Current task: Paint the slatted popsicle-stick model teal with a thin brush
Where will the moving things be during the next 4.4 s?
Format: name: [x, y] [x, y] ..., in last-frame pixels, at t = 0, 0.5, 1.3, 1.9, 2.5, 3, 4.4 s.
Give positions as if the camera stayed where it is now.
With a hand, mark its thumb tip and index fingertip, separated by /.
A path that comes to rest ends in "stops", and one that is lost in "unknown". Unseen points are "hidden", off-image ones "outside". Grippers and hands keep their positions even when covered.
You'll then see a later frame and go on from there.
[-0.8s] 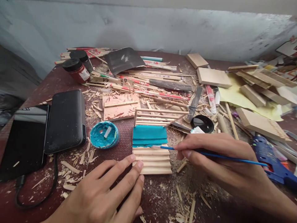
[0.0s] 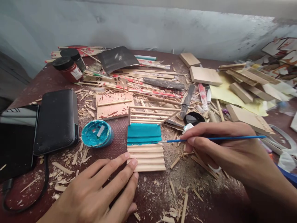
thin blue paintbrush: [211, 139] [230, 143] [237, 143] hidden [108, 136] [246, 153] [194, 140]
left hand: [136, 191]/[138, 175] [134, 192]/[137, 176] [136, 195]/[139, 175] [135, 195]/[138, 173] [136, 199]/[137, 175] [136, 196]/[137, 175] [128, 190]/[136, 179]
right hand: [186, 139]/[181, 143] [197, 138]/[192, 141] [206, 139]/[203, 146] unknown

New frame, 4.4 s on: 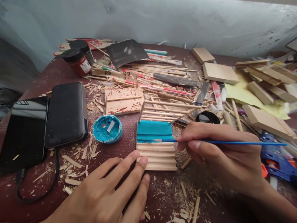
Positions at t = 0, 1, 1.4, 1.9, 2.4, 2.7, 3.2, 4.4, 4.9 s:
thin blue paintbrush: [217, 142] [216, 145] [232, 143] [242, 148] [252, 170] [252, 175] hidden [263, 154] [263, 171]
left hand: [138, 190]/[146, 178] [144, 197]/[147, 178] [146, 197]/[147, 176] [147, 202]/[146, 178] [148, 201]/[148, 178] [147, 200]/[148, 178] [148, 202]/[148, 180] stops
right hand: [186, 141]/[180, 145] [185, 139]/[180, 148] [195, 139]/[190, 146] [206, 138]/[199, 149] [210, 147]/[203, 159] [214, 150]/[205, 164] unknown

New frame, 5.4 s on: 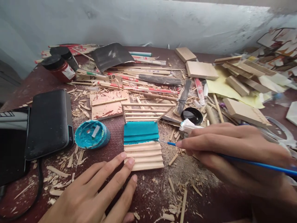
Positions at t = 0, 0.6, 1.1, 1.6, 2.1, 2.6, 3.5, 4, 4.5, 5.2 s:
thin blue paintbrush: [227, 157] [221, 139] [208, 134] [200, 131] [196, 131] [208, 132] [229, 131] [217, 134] [217, 139] [222, 143]
left hand: [134, 202]/[134, 179] [124, 191]/[135, 181] [120, 186]/[135, 179] [123, 181]/[134, 178] unknown
right hand: [194, 141]/[185, 152] [186, 133]/[176, 139] [186, 130]/[175, 140] [178, 132]/[170, 139] [177, 130]/[169, 139] [189, 132]/[180, 139] [198, 129]/[195, 140] [197, 132]/[192, 145] [197, 137]/[193, 149] [200, 140]/[192, 152]

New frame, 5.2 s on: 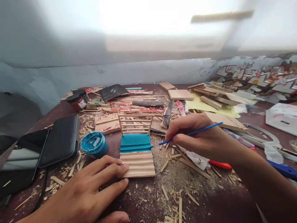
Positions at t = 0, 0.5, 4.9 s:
thin blue paintbrush: [187, 135] [183, 136] [167, 143]
left hand: [126, 207]/[127, 186] [136, 215]/[132, 192] unknown
right hand: [174, 136]/[170, 147] [168, 135]/[166, 148] [156, 154]/[148, 148]

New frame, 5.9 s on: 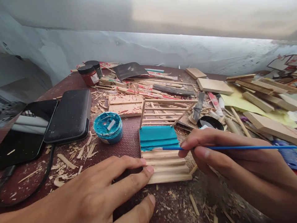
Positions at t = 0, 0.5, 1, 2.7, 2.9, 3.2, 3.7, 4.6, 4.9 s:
thin blue paintbrush: [223, 148] [228, 147] [226, 163] [219, 167] [222, 166] [224, 164] [238, 149] [225, 141] [213, 138]
left hand: [145, 203]/[154, 195] [146, 198]/[155, 193] [144, 204]/[154, 196] [147, 198]/[154, 192] [145, 199]/[154, 195] [144, 198]/[155, 195] [142, 196]/[149, 187] outside/[146, 183] [148, 220]/[146, 181]
right hand: [191, 152]/[184, 153] [199, 147]/[193, 152] [216, 159]/[197, 161] [208, 168]/[193, 172] [210, 165]/[194, 170] [211, 164]/[197, 169] [215, 140]/[206, 143] [201, 136]/[194, 142] [194, 133]/[188, 139]

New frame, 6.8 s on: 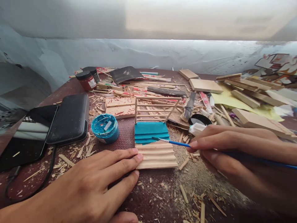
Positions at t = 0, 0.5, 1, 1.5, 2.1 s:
thin blue paintbrush: hidden [248, 153] [186, 146] [166, 168] [166, 168]
crumpled white tissue: [198, 129] [198, 129] [198, 129] [198, 129] [201, 154]
left hand: [137, 212]/[139, 174] [137, 211]/[140, 176] outside/[145, 181] [136, 213]/[144, 188] [138, 209]/[147, 188]

